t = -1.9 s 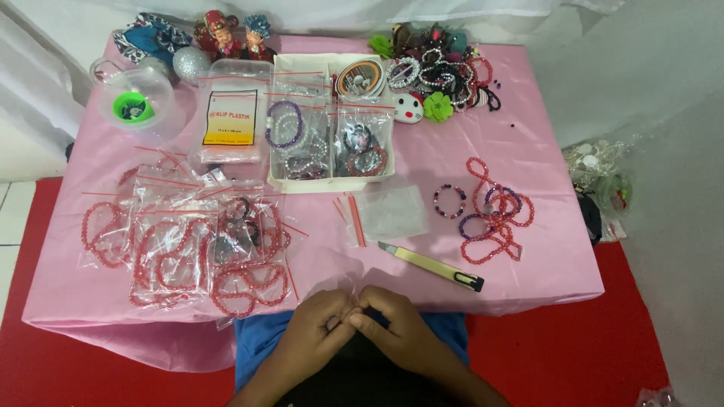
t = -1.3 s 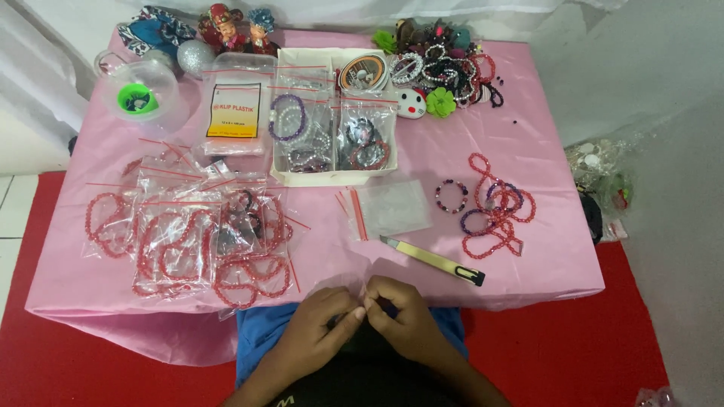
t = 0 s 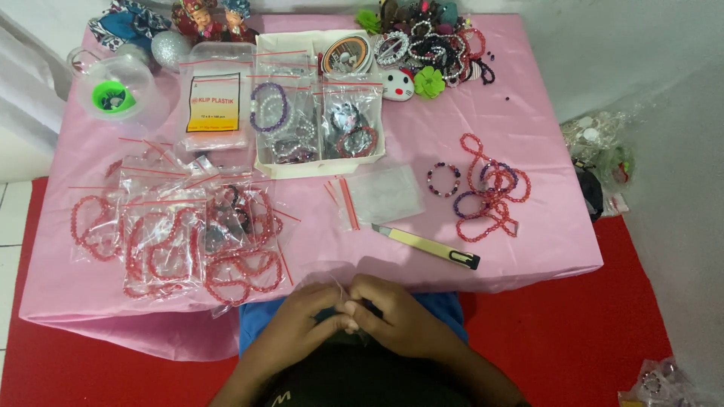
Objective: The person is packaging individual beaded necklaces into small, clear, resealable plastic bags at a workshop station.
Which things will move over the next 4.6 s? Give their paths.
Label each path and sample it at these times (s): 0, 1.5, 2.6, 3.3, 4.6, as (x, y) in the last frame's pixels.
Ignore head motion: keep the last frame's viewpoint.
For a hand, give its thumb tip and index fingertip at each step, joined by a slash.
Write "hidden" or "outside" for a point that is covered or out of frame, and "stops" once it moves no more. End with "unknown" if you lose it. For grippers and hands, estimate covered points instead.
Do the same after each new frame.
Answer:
clear zip bag with red strip: (339, 288) (326, 255) (335, 269) (337, 281) (344, 272)
left hand: (358, 320)/(349, 325) (340, 292)/(343, 295) (337, 287)/(321, 302) (344, 288)/(342, 298) (345, 289)/(334, 302)
right hand: (346, 306)/(361, 317) (341, 296)/(347, 301) (350, 287)/(354, 293) (343, 299)/(348, 287) (353, 281)/(364, 301)

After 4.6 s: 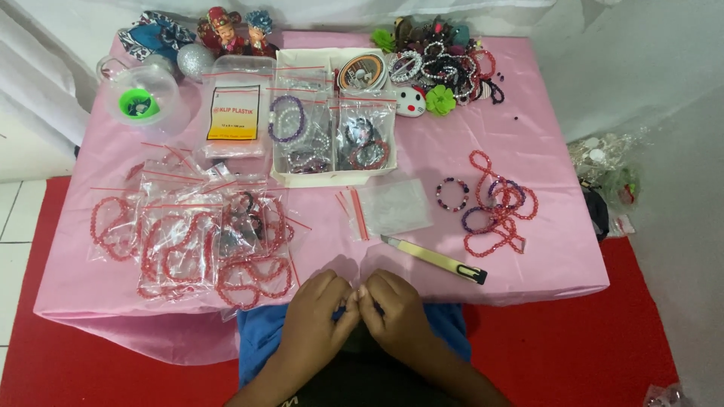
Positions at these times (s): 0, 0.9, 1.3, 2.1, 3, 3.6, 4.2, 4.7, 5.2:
clear zip bag with red strip: (355, 278) (360, 260) (378, 260) (360, 266) (362, 269) (365, 304) (355, 287) (359, 262) (359, 254)
multicolored bead bracelet: (452, 194) (452, 194) (452, 194) (452, 194) (452, 194) (452, 194) (452, 193) (418, 197) (378, 241)
left hand: (356, 295)/(344, 308) (355, 281)/(345, 292) (357, 296)/(361, 289) (329, 251)/(330, 266) (331, 262)/(337, 266) (373, 323)/(379, 265) (376, 327)/(355, 246) (382, 274)/(362, 223) (384, 267)/(360, 217)
right hand: (364, 287)/(374, 308) (375, 278)/(362, 269) (375, 279)/(386, 232) (376, 299)/(383, 245) (380, 297)/(389, 249) (367, 311)/(354, 292) (449, 218)/(454, 211) (446, 197)/(446, 187) (403, 244)/(397, 232)

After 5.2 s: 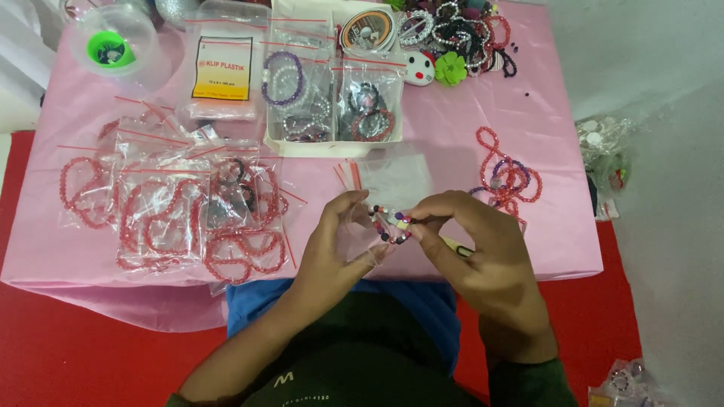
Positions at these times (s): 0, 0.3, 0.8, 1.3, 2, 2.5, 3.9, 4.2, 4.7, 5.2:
clear zip bag with red strip: (362, 234) (366, 236) (381, 194) (390, 138) (386, 120) (390, 115) (369, 175) (365, 177) (366, 191) (366, 186)
multicolored bead bracelet: (390, 224) (371, 227) (371, 206) (387, 148) (384, 116) (388, 116) (368, 189) (360, 190) (363, 203) (365, 198)
left hand: (388, 249)/(364, 194) (387, 246)/(364, 193) (400, 244)/(371, 159) (382, 148)/(375, 142) (367, 149)/(369, 133) (355, 129)/(358, 125) (360, 143)/(363, 141) (361, 153)/(365, 150) (370, 167)/(372, 163) (369, 158)/(372, 157)
right hand: (416, 228)/(409, 214) (412, 235)/(404, 226) (398, 201)/(390, 194) (423, 142)/(413, 120) (423, 119)/(421, 116) (433, 109)/(428, 112) (386, 164)/(387, 164) (383, 159)/(376, 147) (376, 169)/(377, 170) (376, 165)/(376, 164)

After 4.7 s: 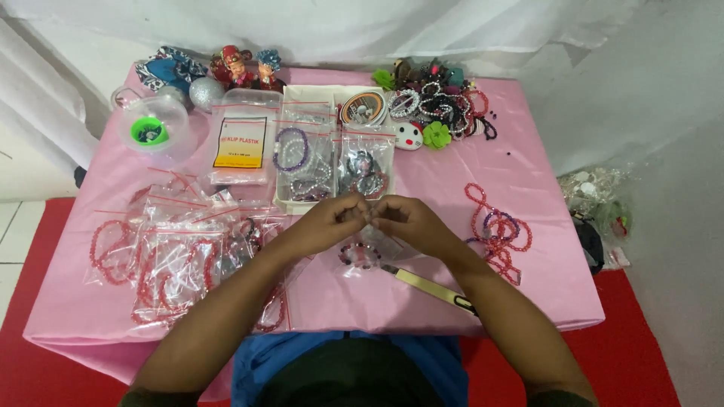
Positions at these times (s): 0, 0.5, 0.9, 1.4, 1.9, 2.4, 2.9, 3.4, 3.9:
clear zip bag with red strip: (362, 243) (362, 239) (358, 220) (350, 208) (360, 201) (365, 193) (364, 176) (360, 170) (365, 158)
multicolored bead bracelet: (360, 254) (361, 250) (355, 230) (343, 219) (354, 211) (357, 200) (362, 184) (360, 182) (363, 173)
left hand: (366, 222)/(367, 218) (364, 213)/(367, 212) (349, 195)/(352, 196) (336, 180)/(337, 185) (342, 180)/(344, 182) (356, 193)/(356, 180) (336, 172)/(325, 165) (338, 178)/(338, 174) (349, 190)/(353, 180)
right hand: (370, 224)/(372, 224) (371, 219)/(371, 219) (377, 211)/(374, 210) (385, 203)/(381, 204) (395, 190)/(392, 194) (390, 198)/(389, 186) (405, 179)/(400, 169) (393, 191)/(384, 192) (362, 258)/(360, 239)

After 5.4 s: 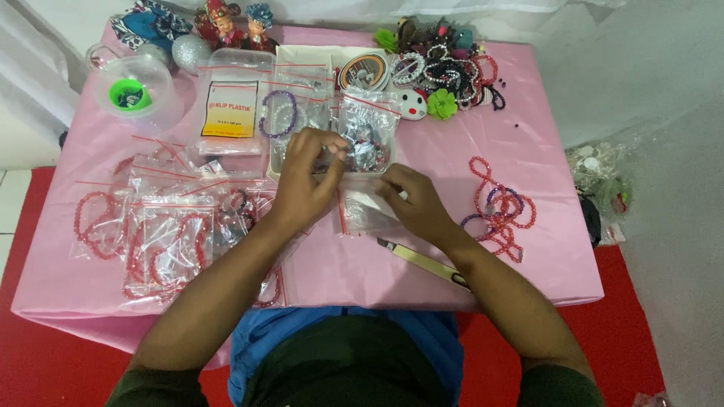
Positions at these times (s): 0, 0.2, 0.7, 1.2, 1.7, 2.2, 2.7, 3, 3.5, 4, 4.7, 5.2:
clear zip bag with red strip: (376, 203) (382, 176) (373, 153) (384, 185) (370, 198) (371, 198) (370, 197) (371, 197) (363, 183) (373, 189) (369, 189) (364, 183)
left hand: (343, 154)/(346, 145) (355, 165)/(358, 134) (342, 155)/(349, 147) (328, 146)/(322, 125) (379, 211)/(370, 199) (374, 210)/(367, 203) (369, 203)/(357, 204) (371, 204)/(359, 203) (358, 192)/(345, 196) (366, 195)/(353, 200) (370, 199)/(354, 202) (373, 202)/(368, 198)
right hand: (374, 182)/(381, 194) (415, 156)/(404, 159) (412, 156)/(411, 146) (391, 173)/(393, 174) (376, 199)/(387, 200) (372, 197)/(384, 201) (372, 196)/(383, 199) (371, 196)/(385, 201) (379, 192)/(368, 199) (376, 206)/(362, 211) (366, 203)/(369, 204) (377, 197)/(376, 198)

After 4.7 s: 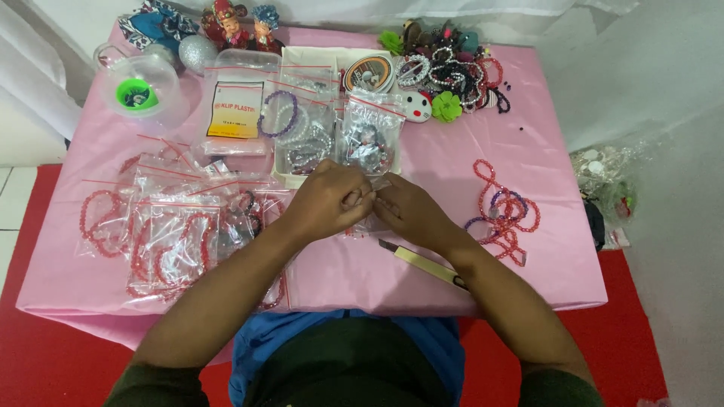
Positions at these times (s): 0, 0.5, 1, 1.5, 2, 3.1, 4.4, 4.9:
clear zip bag with red strip: (376, 189) (369, 183) (373, 173) (370, 165) (370, 171) (379, 170) (365, 169) (370, 184)
left hand: (374, 199)/(358, 202) (377, 202)/(371, 199) (336, 151)/(326, 134) (333, 148)/(326, 131) (330, 146)/(326, 130) (352, 154)/(357, 154) (331, 142)/(330, 155) (387, 220)/(381, 154)
right hand: (369, 203)/(372, 205) (380, 197)/(379, 199) (379, 191)/(379, 160) (378, 190)/(376, 158) (373, 203)/(377, 154) (376, 193)/(387, 149) (384, 191)/(390, 156) (377, 199)/(382, 169)

